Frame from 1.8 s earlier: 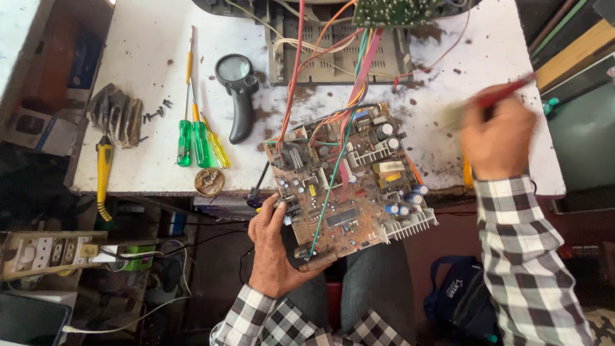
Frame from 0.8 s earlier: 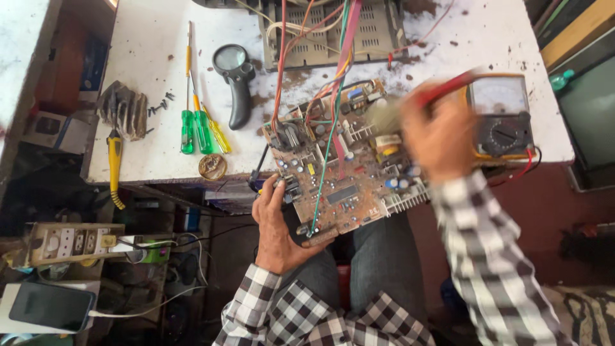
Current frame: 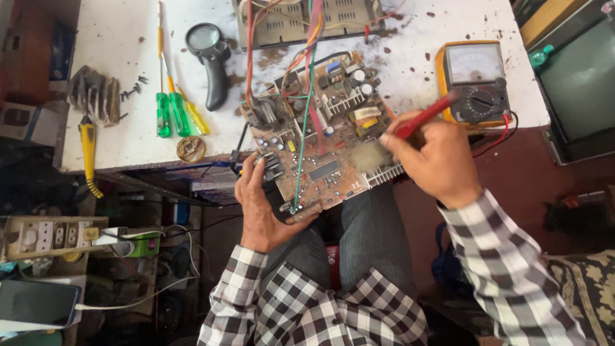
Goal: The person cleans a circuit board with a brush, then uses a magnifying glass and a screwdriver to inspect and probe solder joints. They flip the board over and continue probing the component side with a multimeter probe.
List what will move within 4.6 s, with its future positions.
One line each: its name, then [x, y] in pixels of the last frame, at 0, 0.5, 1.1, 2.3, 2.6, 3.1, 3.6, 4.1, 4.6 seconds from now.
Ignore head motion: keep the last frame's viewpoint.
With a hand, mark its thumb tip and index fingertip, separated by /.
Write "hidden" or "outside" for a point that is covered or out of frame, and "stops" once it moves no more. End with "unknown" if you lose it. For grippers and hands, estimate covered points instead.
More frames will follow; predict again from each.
TV main circuit board: [324, 137] [322, 136] [320, 132] [322, 134] [324, 131] [329, 127] [330, 136] [329, 140] [338, 135]
red-handled paintbrush: [404, 130] [402, 143] [449, 140] [463, 88] [520, 61] [477, 115] [420, 60] [421, 11] [430, 35]
orange toothbrush: [389, 111] [389, 111] [389, 111] [389, 111] [389, 111] [389, 111] [389, 111] [389, 111] [423, 88]
left hand: [314, 214]/[260, 161] [315, 214]/[260, 163] [314, 210]/[258, 157] [310, 211]/[255, 160] [314, 208]/[259, 157] [316, 206]/[259, 155] [317, 212]/[258, 160] [315, 216]/[257, 158] [317, 235]/[263, 153]
right hand: [399, 133]/[406, 133] [383, 140]/[387, 141] [440, 142]/[449, 141] [431, 101]/[424, 98] [487, 56]/[500, 53] [463, 115]/[473, 113] [410, 85]/[422, 81] [431, 28]/[429, 17] [419, 94]/[423, 79]

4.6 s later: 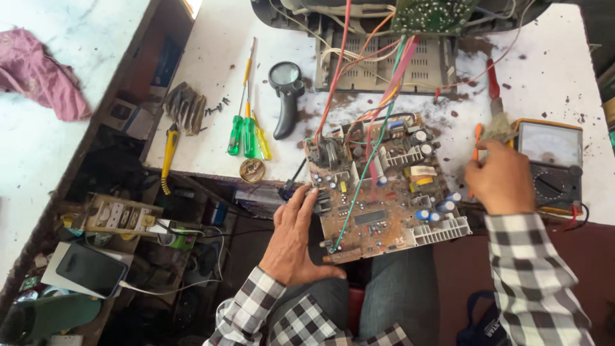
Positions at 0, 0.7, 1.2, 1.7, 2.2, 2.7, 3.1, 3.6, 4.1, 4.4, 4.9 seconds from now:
TV main circuit board: [382, 187] [380, 192] [385, 188] [399, 199] [427, 185] [385, 169] [387, 154] [389, 159] stops
black AV cable with coloured plugs: hidden [300, 283] [300, 283] [300, 283] [300, 283] [300, 283] [300, 283] [300, 283] [365, 230] [235, 153] [272, 85]
black power cord: [297, 173] [298, 178] [291, 172] [307, 156] hidden hidden hidden hidden hidden hidden hidden
orange toothbrush: [476, 159] [479, 179] stops
left hand: [343, 278]/[310, 190] [291, 202]/[290, 176] [283, 186]/[278, 180] [297, 189]/[300, 166] [292, 194]/[304, 160] [309, 86]/[328, 99] [317, 71]/[326, 87] [346, 202]/[323, 188] [351, 270]/[350, 264] [235, 173]/[246, 173] [278, 99]/[263, 85]
right hand: [471, 162]/[478, 148] [368, 274]/[384, 231] [376, 272]/[372, 249] [411, 287]/[410, 260] [610, 235]/[547, 165] [482, 121]/[457, 116] [475, 94]/[456, 92] [485, 125]/[466, 116] [515, 193]/[506, 186] [516, 219]/[508, 214] [486, 236]/[483, 234]

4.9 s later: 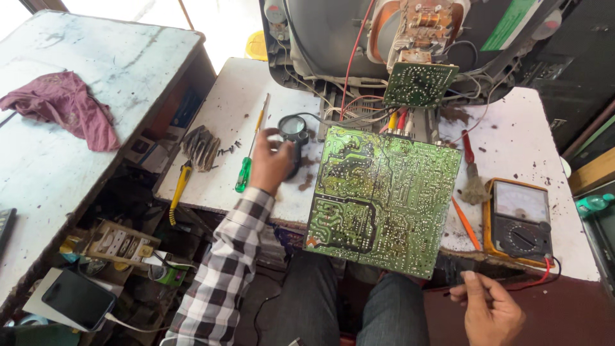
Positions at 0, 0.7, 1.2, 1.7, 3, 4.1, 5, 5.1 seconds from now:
black AV cable with coloured plugs: [283, 130] [262, 231] [218, 283] [277, 227] stops
black power cord: hidden hidden [239, 297] [271, 289] [257, 313] [287, 333] [302, 342] outside
left hand: [288, 141]/[275, 130] [251, 238]/[244, 236] [212, 315]/[213, 307] [273, 305]/[264, 280] [261, 293]/[266, 292] [269, 294]/[262, 314] [292, 340]/[302, 343] [273, 332]/[287, 333]
right hand: [470, 273]/[467, 272] [440, 294]/[442, 288] [311, 298]/[315, 284] [277, 265]/[276, 271] [264, 293]/[258, 296] outside [383, 317]/[384, 309] [385, 300]/[385, 292]

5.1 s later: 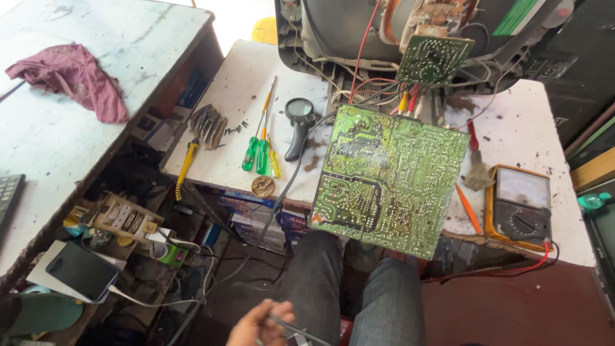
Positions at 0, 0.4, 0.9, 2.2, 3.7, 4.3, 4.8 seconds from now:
small yellow screwdriver: [273, 159] [273, 159] [273, 159] [258, 191] [411, 167] [396, 147] [392, 144]
small round flux tin: [262, 186] [262, 186] [262, 186] [250, 186] [267, 178] stops
black power cord: [283, 325] [269, 330] [247, 337] [247, 337] hidden hidden hidden
left hand: [270, 305]/[283, 307] [220, 308]/[228, 312] [219, 291]/[211, 300] [256, 193]/[240, 174] [276, 186]/[259, 169] stops
right hand: [381, 274]/[381, 268] [385, 253]/[386, 247] [355, 274]/[358, 265] [254, 191]/[256, 183] [407, 166]/[414, 156] [391, 147]/[397, 135] [388, 146]/[392, 134]

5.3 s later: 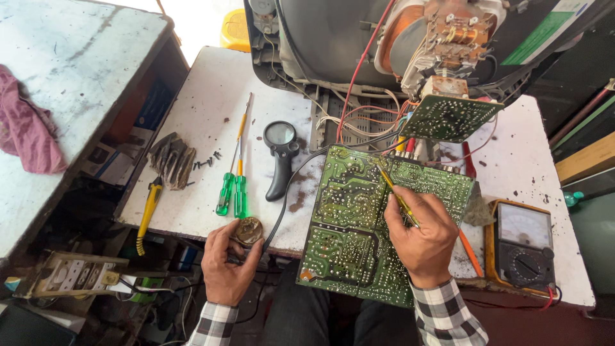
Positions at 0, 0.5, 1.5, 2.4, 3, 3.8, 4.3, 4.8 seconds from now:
black magnifying glass: [283, 158] [283, 158] [283, 158] [283, 158] [283, 158] [263, 181] [376, 212] [371, 212]
small yellow screwdriver: [398, 196] [398, 196] [402, 203] [254, 201] [264, 212] stops
yellow soldering iron: [151, 206] [151, 206] [151, 206] [145, 203] [406, 285] [474, 252] [451, 258] [426, 247]
left hand: [258, 242]/[237, 218] [258, 243]/[235, 219] [259, 243]/[233, 219] [146, 220]/[137, 225] [258, 229]/[254, 229] [284, 210]/[277, 192] [378, 232]/[363, 225] [371, 235]/[365, 222]
right hand: [394, 200]/[399, 188] [392, 197]/[397, 185] [392, 202]/[395, 190] [251, 220]/[255, 208] [414, 289]/[408, 264] [485, 255]/[475, 251] [443, 244]/[449, 235] [414, 231]/[422, 215]

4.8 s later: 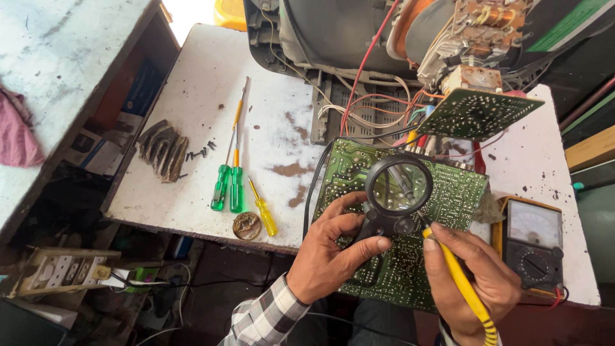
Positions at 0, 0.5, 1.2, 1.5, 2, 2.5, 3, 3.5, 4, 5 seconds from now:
yellow soldering iron: [445, 258] [439, 257] [426, 258] [429, 259] [426, 261] [430, 260] [431, 261] [428, 261] [425, 261] [457, 253]
right hand: [433, 240]/[443, 224] [424, 239]/[435, 222] [412, 243]/[427, 230] [416, 241]/[430, 230] [411, 243]/[424, 230] [416, 242]/[429, 230] [418, 242]/[430, 230] [415, 243]/[426, 231] [413, 245]/[424, 231] [445, 233]/[441, 225]

